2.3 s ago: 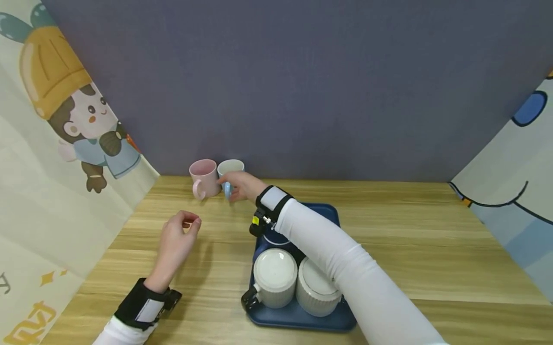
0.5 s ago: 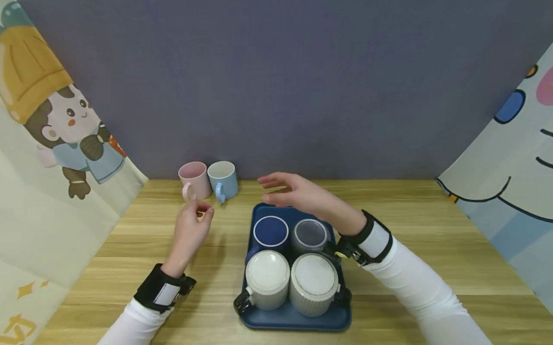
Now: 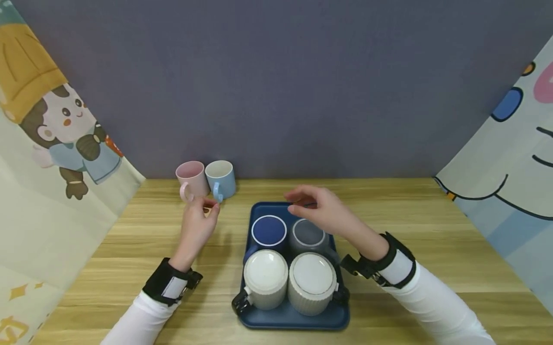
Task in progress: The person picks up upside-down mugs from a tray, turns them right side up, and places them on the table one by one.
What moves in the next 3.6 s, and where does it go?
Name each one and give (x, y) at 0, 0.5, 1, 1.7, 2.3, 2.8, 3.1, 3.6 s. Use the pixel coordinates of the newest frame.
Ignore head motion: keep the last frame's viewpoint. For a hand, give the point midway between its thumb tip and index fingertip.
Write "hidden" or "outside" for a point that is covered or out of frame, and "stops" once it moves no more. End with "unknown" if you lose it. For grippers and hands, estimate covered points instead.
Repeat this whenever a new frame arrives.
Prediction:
gray mug: (308, 238) (308, 238) (308, 238) (308, 238) (308, 238) (308, 238) (308, 238) (312, 220)
left hand: (217, 205) (222, 200) (226, 200) (236, 195) stops
right hand: (289, 203) (318, 211) (330, 225) (333, 240) (329, 248) (330, 243) (330, 242) (333, 234)

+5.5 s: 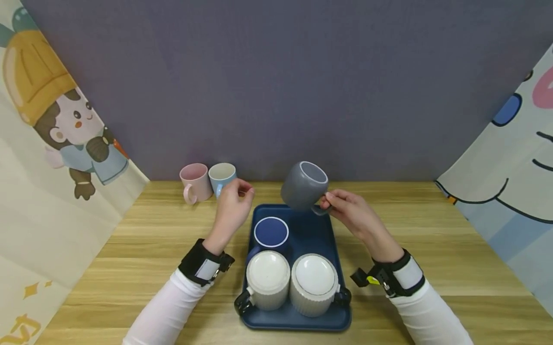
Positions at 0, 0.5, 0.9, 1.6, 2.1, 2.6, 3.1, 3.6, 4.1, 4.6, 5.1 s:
gray mug: (304, 187) (298, 179) (298, 171) (294, 166) (290, 164) (287, 162) (284, 159) (285, 158) (286, 158) (287, 164) (289, 164)
left hand: (253, 190) (261, 189) (268, 190) (280, 190) (284, 192) (289, 187) (283, 182) (279, 180) (280, 179) (284, 176) (283, 174)
right hand: (327, 197) (320, 190) (322, 183) (319, 177) (314, 175) (308, 177) (298, 180) (294, 182) (294, 184) (287, 193) (288, 192)

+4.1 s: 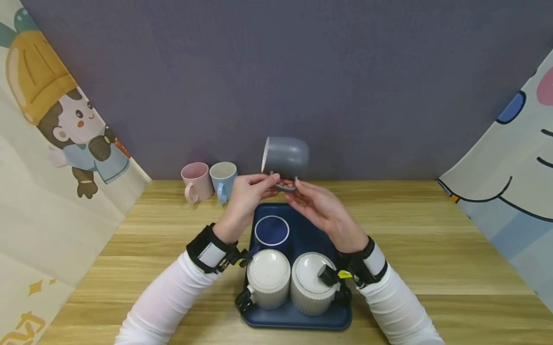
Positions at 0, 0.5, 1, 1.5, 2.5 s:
gray mug: (286, 157) (288, 163) (289, 163) (280, 160) (257, 161)
left hand: (280, 177) (284, 175) (283, 173) (273, 169) (255, 171)
right hand: (294, 182) (287, 192) (288, 191) (301, 189) (346, 191)

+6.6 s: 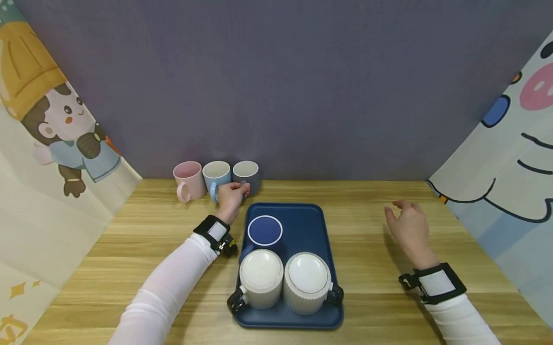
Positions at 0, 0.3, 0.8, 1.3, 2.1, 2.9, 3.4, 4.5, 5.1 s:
dark blue mug: (264, 236) (264, 236) (264, 236) (264, 236) (264, 236) (264, 236) (264, 236) (263, 214) (269, 204)
left hand: (250, 186) (249, 188) (241, 187) (235, 200) (244, 238) (253, 252) (250, 250) (249, 223) (255, 213)
right hand: (397, 208) (401, 207) (409, 209) (414, 211) (420, 215) (417, 215) (412, 212) (393, 206) (381, 204)

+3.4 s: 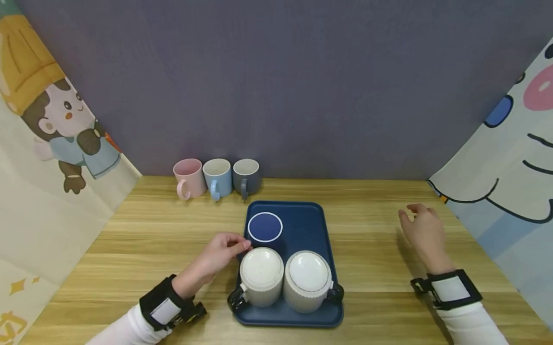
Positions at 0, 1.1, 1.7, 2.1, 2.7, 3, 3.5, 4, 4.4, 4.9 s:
dark blue mug: (264, 234) (263, 212) (269, 201) (273, 195) (276, 189) (276, 185) (279, 177) (281, 169) (282, 161) (287, 156)
left hand: (251, 248) (250, 221) (256, 211) (260, 205) (265, 197) (266, 193) (267, 186) (271, 177) (272, 169) (276, 165)
right hand: (411, 211) (393, 205) (381, 203) (375, 202) (360, 199) (353, 198) (335, 192) (324, 185) (318, 180) (308, 177)

